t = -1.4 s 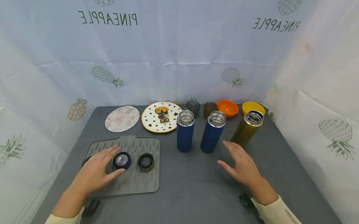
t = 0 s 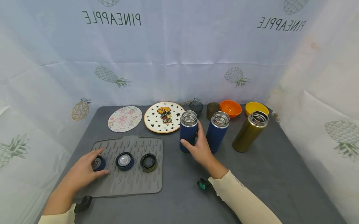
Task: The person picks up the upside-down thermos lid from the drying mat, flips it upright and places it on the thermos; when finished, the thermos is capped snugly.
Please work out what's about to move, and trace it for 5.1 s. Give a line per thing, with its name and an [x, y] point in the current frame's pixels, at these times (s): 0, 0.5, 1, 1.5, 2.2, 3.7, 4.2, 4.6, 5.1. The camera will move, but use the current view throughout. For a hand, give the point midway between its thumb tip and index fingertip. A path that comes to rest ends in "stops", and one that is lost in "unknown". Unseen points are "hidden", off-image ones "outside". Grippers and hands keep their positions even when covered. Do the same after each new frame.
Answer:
navy thermos lid with dark top: [98, 164] [99, 162] [101, 151] [107, 146] [123, 140] [180, 118] [186, 120] stops
left hand: [104, 163] [99, 165] [101, 150] [103, 141] [122, 136] [182, 114] [188, 116] [190, 117] [187, 116]

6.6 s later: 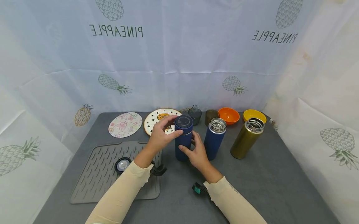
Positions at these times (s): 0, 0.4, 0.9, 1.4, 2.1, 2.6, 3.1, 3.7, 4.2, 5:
left hand: [180, 124] [184, 124] [187, 121] [180, 123] [180, 126] [187, 120] [181, 122] [183, 124] [188, 121] [178, 125]

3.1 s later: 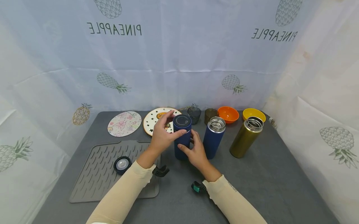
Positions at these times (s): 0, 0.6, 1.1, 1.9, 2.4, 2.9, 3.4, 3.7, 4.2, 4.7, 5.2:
left hand: [179, 121] [182, 123] [187, 120] [177, 124] [182, 122] [183, 121] [181, 124] [180, 124] [184, 123] stops

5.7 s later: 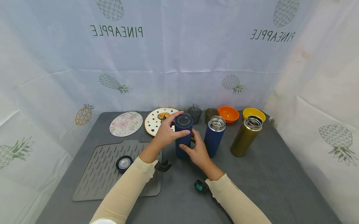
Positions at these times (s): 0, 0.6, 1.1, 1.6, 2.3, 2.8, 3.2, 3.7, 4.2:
navy thermos lid with silver top: [125, 164] [125, 164] [125, 164] [124, 163] [125, 162] [126, 155] [129, 137] [151, 127] [169, 115]
left hand: [186, 121] [166, 132] [141, 149] [128, 163] [129, 164] [129, 157] [130, 136] [152, 127] [170, 115]
right hand: [184, 136] [193, 146] [219, 147] [222, 141] [218, 138] stops

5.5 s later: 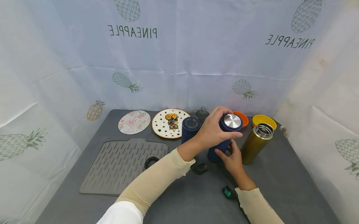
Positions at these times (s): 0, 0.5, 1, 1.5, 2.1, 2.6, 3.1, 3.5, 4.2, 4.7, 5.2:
left hand: [238, 124] [236, 121] [235, 122] [232, 124] [232, 123] [234, 124] [234, 124] [234, 125] [226, 125] [231, 123] [228, 123]

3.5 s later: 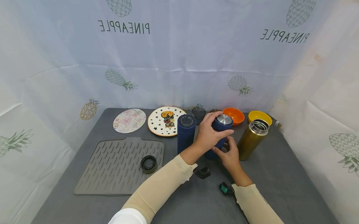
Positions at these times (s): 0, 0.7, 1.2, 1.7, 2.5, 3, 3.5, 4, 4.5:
left hand: [229, 122] [221, 123] [227, 120] [224, 120] [229, 120] [223, 121] [220, 123] [222, 122] [224, 120]

